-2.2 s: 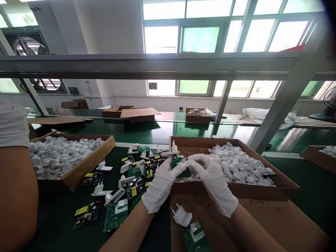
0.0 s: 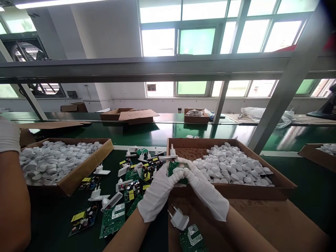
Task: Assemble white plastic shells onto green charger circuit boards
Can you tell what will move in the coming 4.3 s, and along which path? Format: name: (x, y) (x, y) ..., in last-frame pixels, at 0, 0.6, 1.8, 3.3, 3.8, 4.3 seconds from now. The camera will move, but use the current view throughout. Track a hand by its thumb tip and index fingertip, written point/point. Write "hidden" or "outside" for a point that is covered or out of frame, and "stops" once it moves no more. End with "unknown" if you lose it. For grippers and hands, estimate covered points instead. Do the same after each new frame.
green charger circuit board with white plug: (177, 171) (176, 173) (181, 181) (184, 185) (183, 183) (183, 182)
small white plastic shell: (179, 172) (178, 174) (182, 182) (186, 187) (186, 185) (185, 184)
left hand: (184, 169)/(182, 162) (173, 162)/(179, 160) (177, 167)/(182, 166) (188, 173)/(186, 163) (192, 178)/(182, 158) (198, 188)/(190, 165)
right hand: (185, 168)/(176, 159) (182, 168)/(174, 158) (189, 172)/(179, 182) (188, 173)/(181, 177) (190, 172)/(184, 178) (188, 174)/(182, 182)

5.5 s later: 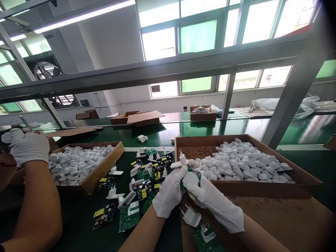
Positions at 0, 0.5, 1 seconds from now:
left hand: (184, 183)/(188, 165) (187, 181)/(191, 167) (199, 177)/(194, 165)

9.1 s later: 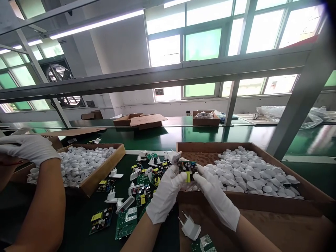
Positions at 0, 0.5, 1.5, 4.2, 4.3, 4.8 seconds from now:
green charger circuit board with white plug: (186, 169) (177, 167) (170, 167) (176, 169) (178, 174) (186, 184)
left hand: (187, 173)/(186, 160) (178, 165)/(177, 163) (170, 163)/(171, 158) (165, 159)/(171, 157) (169, 160)/(177, 159) (185, 172)/(187, 165)
right hand: (193, 174)/(185, 162) (205, 160)/(207, 149) (187, 173)/(189, 175) (186, 185)/(185, 163) (186, 186)/(185, 163) (185, 188)/(190, 168)

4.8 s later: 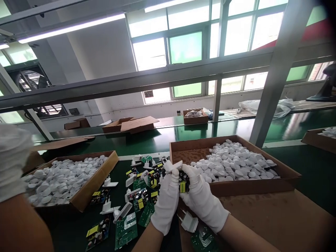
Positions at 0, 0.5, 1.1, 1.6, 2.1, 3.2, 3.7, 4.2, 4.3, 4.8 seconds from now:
green charger circuit board with white plug: (182, 181) (182, 174) (186, 173) (192, 176) (193, 179) (191, 181) (193, 182) (191, 180) (190, 177) (191, 179)
right hand: (181, 185)/(184, 165) (182, 179)/(180, 162) (184, 181)/(181, 162) (191, 181)/(187, 164) (189, 191)/(188, 176) (185, 196)/(185, 169) (188, 192)/(188, 172) (188, 185)/(186, 169) (188, 185)/(186, 169) (186, 185)/(188, 171)

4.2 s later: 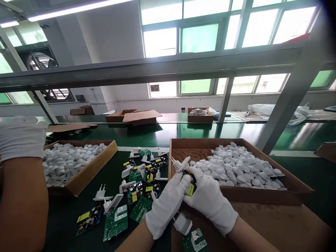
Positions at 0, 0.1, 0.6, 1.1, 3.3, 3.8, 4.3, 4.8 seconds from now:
green charger circuit board with white plug: hidden hidden hidden hidden (156, 158) (162, 156) (168, 164) (176, 165)
left hand: (191, 179)/(189, 172) (195, 183)/(189, 171) (186, 175)/(191, 182) (190, 177)/(188, 172) (163, 162)/(185, 176) (149, 157)/(172, 156) (168, 163)/(169, 158) (179, 168)/(177, 158)
right hand: (185, 185)/(184, 169) (185, 185)/(184, 169) (183, 185)/(186, 171) (184, 185)/(185, 172) (149, 146)/(150, 145) (170, 144)/(162, 137) (204, 162)/(201, 157) (206, 166)/(206, 164)

